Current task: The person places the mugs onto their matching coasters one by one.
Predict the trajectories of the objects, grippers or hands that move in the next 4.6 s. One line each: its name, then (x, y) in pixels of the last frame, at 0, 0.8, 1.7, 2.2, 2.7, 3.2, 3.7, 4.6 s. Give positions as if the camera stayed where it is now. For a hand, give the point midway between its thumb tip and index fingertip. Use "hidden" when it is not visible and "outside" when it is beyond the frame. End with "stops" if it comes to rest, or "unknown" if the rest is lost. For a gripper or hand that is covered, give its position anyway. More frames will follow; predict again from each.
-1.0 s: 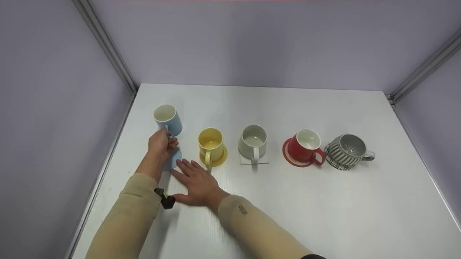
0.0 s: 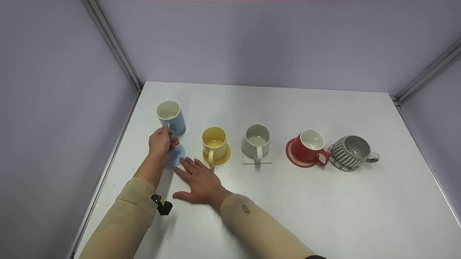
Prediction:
light blue mug: (171, 117) (170, 120) (168, 125) (165, 132) (166, 138) (165, 143) (165, 145) (165, 147)
left hand: (167, 130) (166, 134) (163, 141) (159, 148) (159, 154) (157, 158) (157, 161) (157, 163)

